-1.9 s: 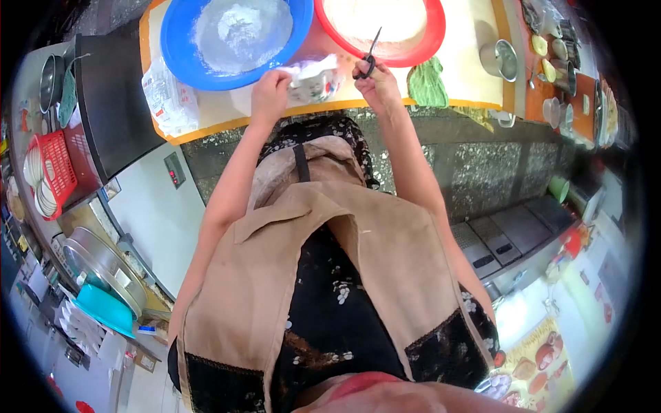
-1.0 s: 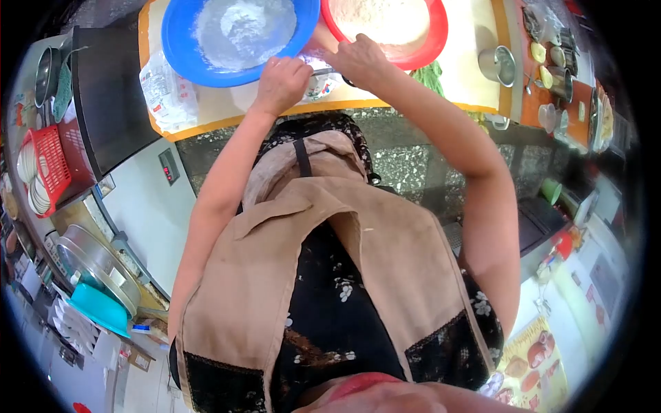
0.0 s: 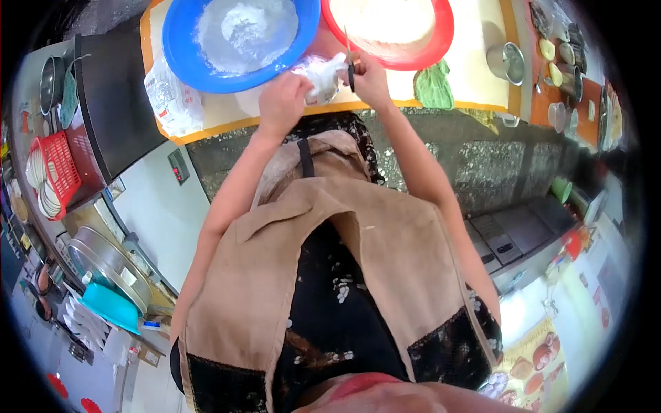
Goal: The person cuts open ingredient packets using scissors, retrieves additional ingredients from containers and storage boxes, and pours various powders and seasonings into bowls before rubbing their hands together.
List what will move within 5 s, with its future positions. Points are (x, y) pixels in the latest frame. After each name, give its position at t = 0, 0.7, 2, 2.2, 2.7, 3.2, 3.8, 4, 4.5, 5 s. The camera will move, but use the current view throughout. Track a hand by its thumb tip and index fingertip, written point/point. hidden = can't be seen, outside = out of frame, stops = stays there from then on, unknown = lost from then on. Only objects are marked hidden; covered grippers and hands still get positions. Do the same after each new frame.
black-handled scissors: (350, 64) (320, 55) (316, 77) (323, 82) (301, 87) (298, 69) (364, 85) (363, 77) (360, 74) (357, 70)
white printed rice flour bag: (321, 78) (310, 83) (310, 86) (309, 83) (296, 87) (299, 80) (307, 81) (307, 81) (307, 86) (306, 86)
small white strip of bag plastic: hidden hidden hidden hidden hidden hidden (234, 118) (250, 133) hidden hidden
left hand: (308, 87)/(303, 87) (296, 91)/(289, 91) (294, 86)/(295, 85) (288, 85)/(289, 85) (286, 89)/(284, 89) (269, 90)/(268, 86) (234, 124)/(234, 123) (251, 141)/(249, 138) (324, 111)/(319, 110) (331, 98)/(325, 98)
right hand: (338, 73)/(345, 65) (328, 71)/(322, 55) (328, 68)/(320, 61) (336, 76)/(326, 68) (303, 71)/(278, 54) (301, 75)/(298, 50) (357, 89)/(359, 73) (357, 81)/(359, 73) (319, 78)/(329, 68) (303, 71)/(308, 64)

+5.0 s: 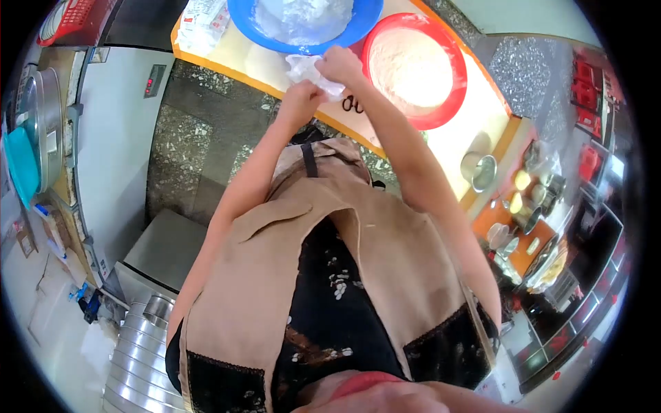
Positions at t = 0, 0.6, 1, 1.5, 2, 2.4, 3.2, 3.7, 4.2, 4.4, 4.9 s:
white printed rice flour bag: (315, 75) (329, 81) (336, 82) (341, 74) (362, 13) outside outside outside outside outside outside
left hand: (325, 98)/(320, 95) (333, 117)/(330, 113) (335, 113)/(329, 111) (350, 105)/(347, 101) outside outside outside (274, 2)/outside (278, 4)/(289, 4) outside outside
right hand: (321, 64)/(328, 63) (342, 46)/(346, 55) (351, 106)/(342, 114) (353, 112)/(341, 105) (401, 63)/(392, 62) (396, 30)/(388, 36) outside outside outside outside (434, 24)/(436, 18)

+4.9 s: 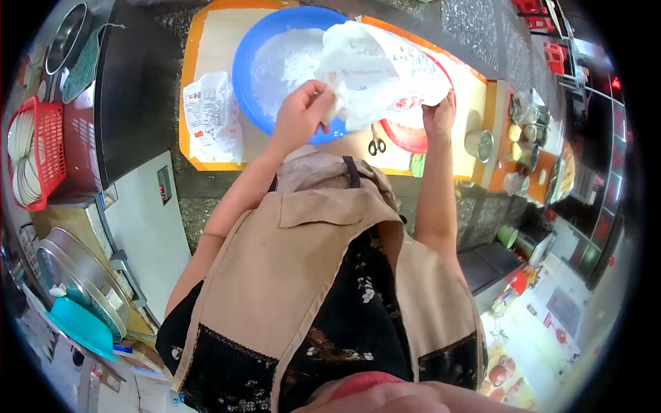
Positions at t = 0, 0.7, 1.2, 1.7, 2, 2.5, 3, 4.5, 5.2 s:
black-handled scissors: (376, 140) (376, 140) (372, 145) (352, 160) (323, 207) (297, 230) (301, 252) (152, 115) (92, 14)
white printed rice flour bag: (380, 74) (372, 91) (354, 214) (303, 217) (262, 201) (268, 178) (269, 205) (137, 96) hidden
white printed rice flour bag: (212, 117) (212, 117) (212, 117) (212, 117) (212, 117) (212, 118) (207, 150) (109, 141) (60, 56)
left hand: (332, 98)/(333, 100) (368, 148)/(371, 117) (344, 242)/(339, 238) (305, 243)/(301, 240) (286, 204)/(278, 203) (195, 118)/(191, 118) (185, 158)/(187, 151) (89, 147)/(91, 134) unknown
right hand: (441, 89)/(439, 80) (426, 113)/(421, 106) (370, 151)/(378, 137) (351, 167)/(349, 159) (311, 201)/(304, 183) (286, 206)/(291, 198) (296, 231)/(299, 226) (134, 99)/(139, 95) (84, 0)/(87, 3)

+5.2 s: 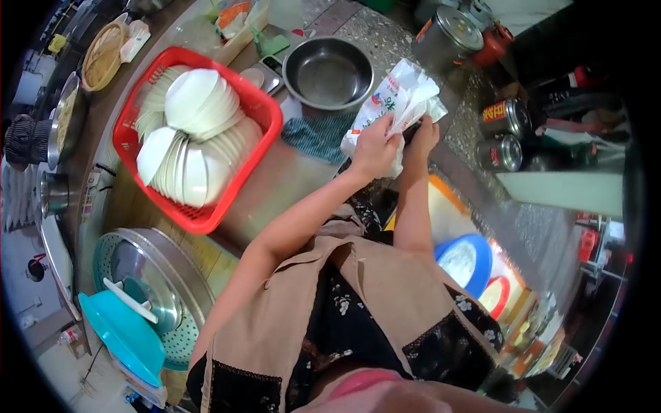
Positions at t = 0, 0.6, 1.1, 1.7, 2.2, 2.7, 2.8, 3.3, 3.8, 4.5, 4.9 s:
black-handled scissors: (411, 132) (435, 6) outside outside outside outside outside outside outside outside outside
white printed rice flour bag: (401, 101) outside outside outside outside outside outside outside outside outside outside
white printed rice flour bag: (362, 129) outside outside outside hidden hidden hidden hidden outside outside outside
left hand: (400, 135)/(397, 120) outside outside outside outside outside outside outside outside outside outside
right hand: (426, 116)/(423, 120) outside outside outside outside outside outside outside unknown

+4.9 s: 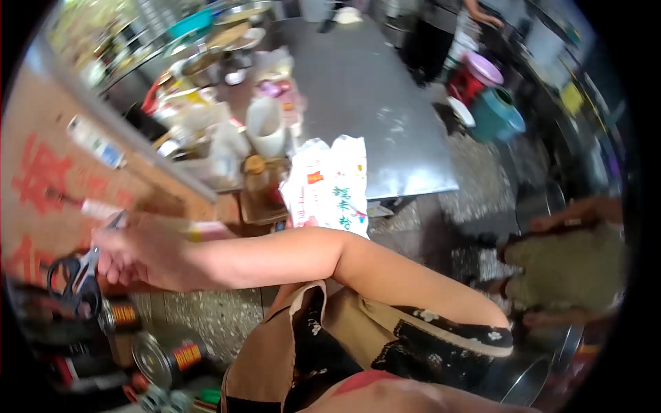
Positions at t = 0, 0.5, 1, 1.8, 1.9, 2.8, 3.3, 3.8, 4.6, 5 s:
black-handled scissors: (88, 268) (424, 131) (379, 85) (368, 69) stops
white printed rice flour bag: (333, 188) (384, 173) (413, 131) (396, 84) (395, 97) (403, 115) (404, 115) (405, 115) (399, 93) (417, 89)
white printed rice flour bag: (296, 192) (352, 176) (384, 143) (392, 125) (388, 133) (399, 146) (398, 148) (397, 148) (396, 130) (387, 111)
small red seasoning packet: hidden hidden hidden hidden hidden (280, 86) hidden hidden (338, 75) (369, 94)
left hand: (306, 216)/(300, 204) (365, 185)/(361, 178) (405, 141)/(397, 140) (383, 91)/(384, 86) (312, 72)/(313, 69) (276, 88)/(272, 79) (280, 86)/(277, 87) (280, 85)/(277, 86) (340, 69)/(332, 72) (379, 95)/(377, 101)
right hand: (98, 231)/(101, 245) (438, 131)/(436, 132) (401, 78)/(395, 80) (407, 104)/(405, 104) (409, 114)/(406, 114) (412, 125)/(409, 126) (412, 126)/(410, 127) (413, 126)/(410, 127) (414, 107)/(404, 109) (405, 93)/(388, 92)

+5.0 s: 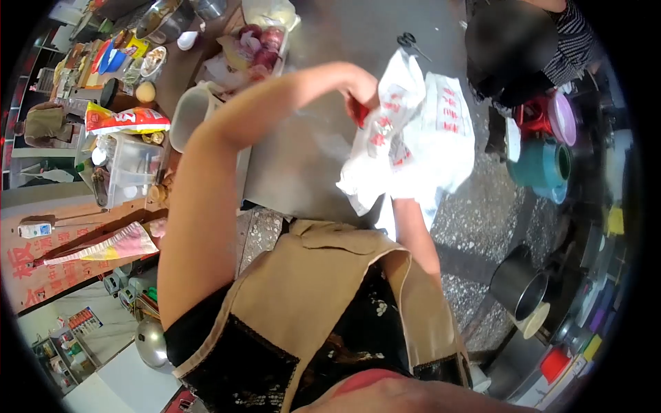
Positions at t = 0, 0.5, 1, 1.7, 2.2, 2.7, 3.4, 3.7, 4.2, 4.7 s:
white printed rice flour bag: (439, 134) (485, 147) (522, 212) (549, 290) (576, 256) (588, 209) (565, 190) (565, 190) hidden hidden
white printed rice flour bag: (381, 134) (444, 137) (492, 163) (547, 259) (560, 240) (578, 206) (559, 196) (559, 196) hidden hidden
small red seasoning packet: (357, 108) (425, 123) (505, 140) (560, 258) (577, 221) (581, 201) (581, 198) (567, 195) (536, 161) (509, 130)
clear bag of pale yellow powder: (270, 12) (270, 12) (437, 53) (552, 185) (568, 221) (573, 198) (572, 195) (557, 186) (520, 158) (490, 126)
left hand: (373, 116)/(367, 120) outside (447, 13)/(458, 16) (553, 269)/(553, 261) (578, 220)/(575, 218) (581, 198)/(580, 196) (581, 199)/(579, 197) (568, 195)/(566, 195) (537, 160)/(535, 159) (508, 126)/(507, 127)
right hand: (415, 131)/(392, 115) (450, 144)/(433, 125) (502, 187)/(495, 158) (551, 278)/(552, 263) (566, 256)/(565, 250) (581, 216)/(582, 217) (546, 216)/(546, 215) (545, 182)/(544, 185) (500, 91)/(498, 91) (445, 46)/(442, 42)

